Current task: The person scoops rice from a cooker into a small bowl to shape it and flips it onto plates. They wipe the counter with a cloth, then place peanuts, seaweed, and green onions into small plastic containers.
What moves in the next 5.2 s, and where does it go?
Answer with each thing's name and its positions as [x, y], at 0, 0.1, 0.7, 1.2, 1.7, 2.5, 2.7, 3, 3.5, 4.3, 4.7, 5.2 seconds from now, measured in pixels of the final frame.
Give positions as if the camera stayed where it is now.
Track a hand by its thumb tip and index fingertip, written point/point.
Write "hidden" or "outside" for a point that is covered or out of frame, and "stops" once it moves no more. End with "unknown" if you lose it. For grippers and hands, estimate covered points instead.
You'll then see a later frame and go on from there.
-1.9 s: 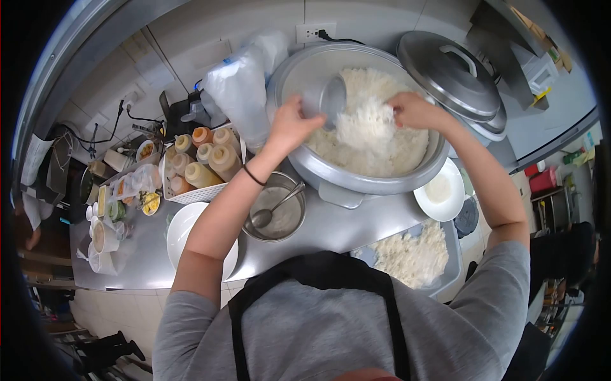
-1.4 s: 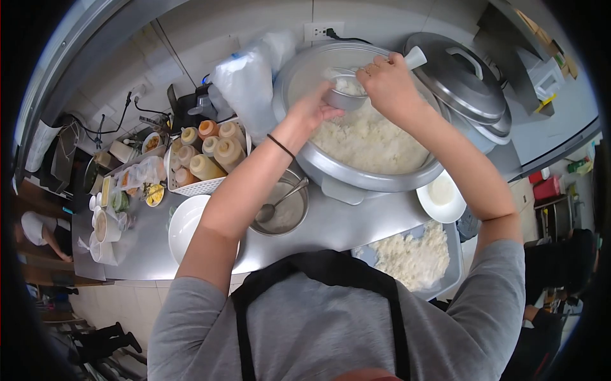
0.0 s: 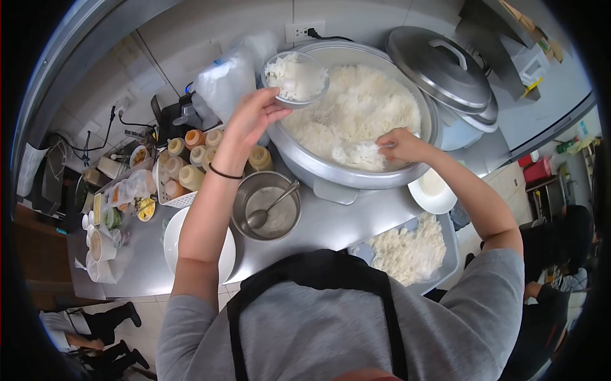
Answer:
small metal bowl: [296, 79] [296, 80] [335, 91] [325, 88] [328, 74] [333, 93] [332, 94] [332, 98] [317, 81] [160, 220] [188, 251] [189, 251]
white rice paddle: [370, 152] [379, 149] [369, 77] [352, 80] [359, 70] [363, 72] [358, 74] [353, 84] [352, 82] [373, 106] [221, 132] [193, 258]
left hand: [276, 85]/[283, 88] [275, 86]/[282, 88] [322, 88]/[326, 92] [312, 82]/[318, 84] [319, 86]/[322, 85] [312, 95]/[316, 95] [313, 93]/[316, 94] [310, 93]/[315, 94] [302, 90]/[304, 87] [150, 237]/[155, 228] [178, 257]/[185, 255] [182, 247]/[178, 249]
right hand: [382, 151]/[379, 149] [389, 143]/[388, 143] [368, 75]/[363, 70] [369, 96]/[345, 77] [370, 90]/[359, 62] [381, 84]/[357, 65] [383, 90]/[352, 72] [384, 94]/[347, 81] [363, 99]/[344, 79] [380, 109]/[375, 94] [237, 159]/[232, 122] [199, 262]/[191, 251]

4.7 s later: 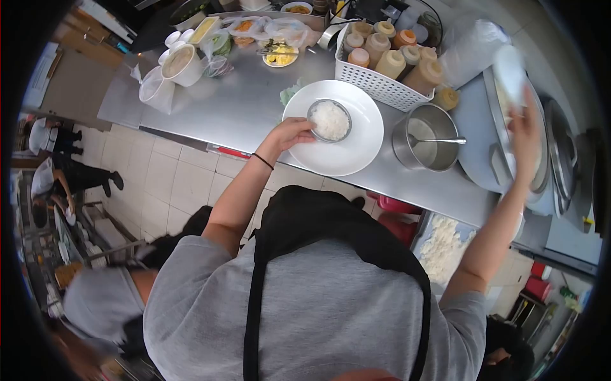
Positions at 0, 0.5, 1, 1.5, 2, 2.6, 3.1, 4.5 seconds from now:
small metal bowl: [328, 121] [331, 123] [331, 127] [331, 122] [329, 122] [338, 120] [336, 118] [284, 98]
white rice paddle: [512, 81] [340, 132] [333, 133] [354, 111] [333, 125] [349, 124] [426, 114] [439, 155]
left hand: [314, 120]/[317, 124] [327, 113]/[313, 113] [322, 122]/[316, 111] [307, 124]/[301, 119] [310, 126]/[307, 122] [322, 133]/[321, 130] [323, 122]/[322, 122] [289, 116]/[277, 104]
right hand: [511, 105]/[522, 85] [343, 139]/[342, 124] [345, 136]/[337, 122] [353, 109]/[354, 107] [335, 132]/[335, 126] [354, 132]/[353, 121] [428, 124]/[432, 116] [328, 142]/[330, 138]

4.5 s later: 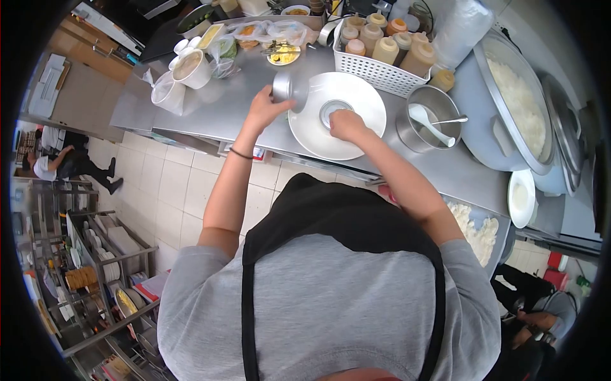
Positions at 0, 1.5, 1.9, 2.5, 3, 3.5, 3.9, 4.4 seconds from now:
small metal bowl: [289, 90] [427, 113] stops
large white plate: [337, 116] [344, 131] [341, 134] [348, 139] [483, 212] [541, 240] [545, 226] [559, 204]
left hand: [294, 101]/[282, 92] [381, 66]/[376, 65] [327, 105]/[330, 106] [312, 86]/[316, 83] [258, 59]/[258, 45] [284, 13]/[281, 5] [308, 7]/outside [309, 43]/[301, 40]
right hand: [334, 128]/[336, 124] [372, 161]/[373, 151] [374, 170]/[377, 158] [382, 180]/[384, 166] [483, 264]/[487, 253] [535, 259]/[535, 257] [544, 236]/[543, 236] [565, 213]/[565, 213]

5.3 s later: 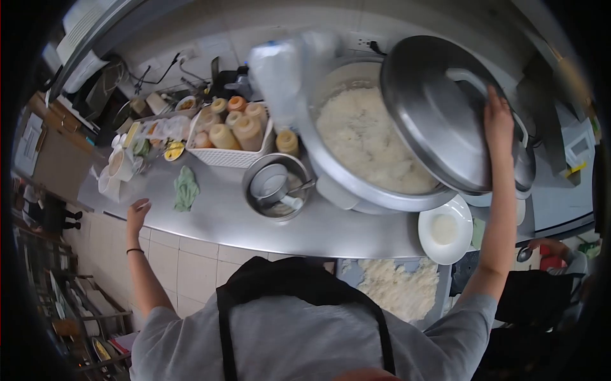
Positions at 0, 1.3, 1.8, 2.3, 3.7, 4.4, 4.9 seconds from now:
metal rice cooker lid: [445, 112] [372, 114] stops
green cleaning cloth: [185, 189] [186, 192] [150, 221] [152, 197] [189, 192] [202, 218] [265, 190]
left hand: [149, 202]/[147, 198] [134, 268]/[129, 258] [128, 219]/[127, 215] [119, 192]/[121, 189] [123, 192]/[125, 189] [117, 178]/[119, 177] [110, 173]/[112, 171]
right hand: [490, 101]/[491, 84] [171, 208]/[171, 201] [130, 216]/[128, 211] [128, 191]/[128, 187] [145, 184]/[145, 184] [166, 209]/[166, 205] [208, 193]/[212, 194]

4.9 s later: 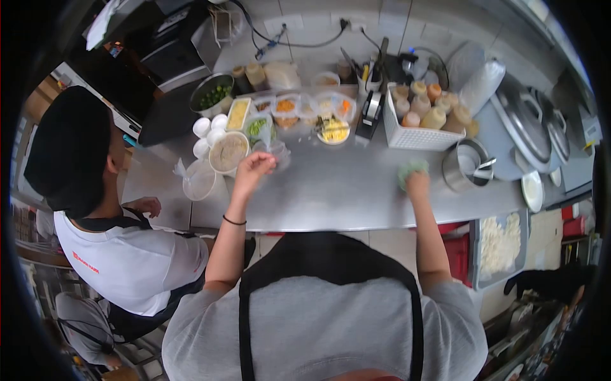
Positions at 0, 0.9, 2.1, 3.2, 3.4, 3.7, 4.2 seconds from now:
green cleaning cloth: [411, 172] [296, 139] [336, 175] [279, 197] [328, 155] stops
left hand: [273, 158]/[274, 156] [279, 171]/[280, 170] [233, 230]/[236, 230] [241, 228]/[237, 220] [246, 218]/[243, 210] [262, 207]/[258, 203] [292, 217]/[291, 215]
right hand: [406, 175]/[409, 176] [302, 136]/[297, 133] [330, 178]/[323, 175] [274, 208]/[263, 197] [316, 141]/[307, 116] unknown

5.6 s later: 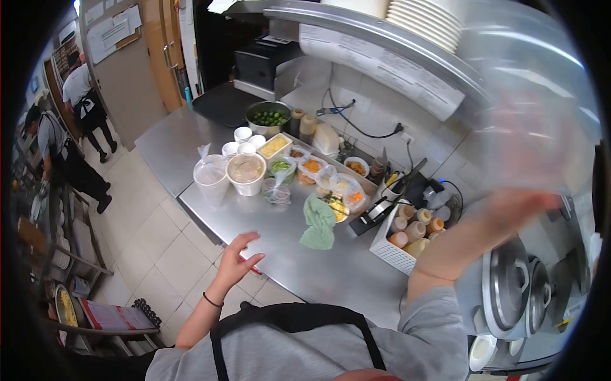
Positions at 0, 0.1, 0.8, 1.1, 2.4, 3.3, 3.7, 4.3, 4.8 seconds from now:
clear plastic container: [530, 105] [310, 133] [88, 195] [65, 196] hidden hidden hidden hidden hidden
left hand: [263, 254]/[257, 233] [248, 250]/[237, 219] [76, 222]/[75, 217] [60, 205]/[59, 201] [96, 200]/[97, 201] [142, 156]/[142, 159] [141, 183]/[144, 186] [189, 258]/[194, 258] [277, 238]/[285, 233]
right hand: [536, 188]/[534, 139] [382, 169]/[369, 122] [113, 207]/[113, 210] [119, 191]/[120, 190] [149, 191]/[153, 191] [153, 265]/[152, 269] [125, 293]/[126, 296] [221, 335]/[220, 339] [293, 254]/[300, 247]

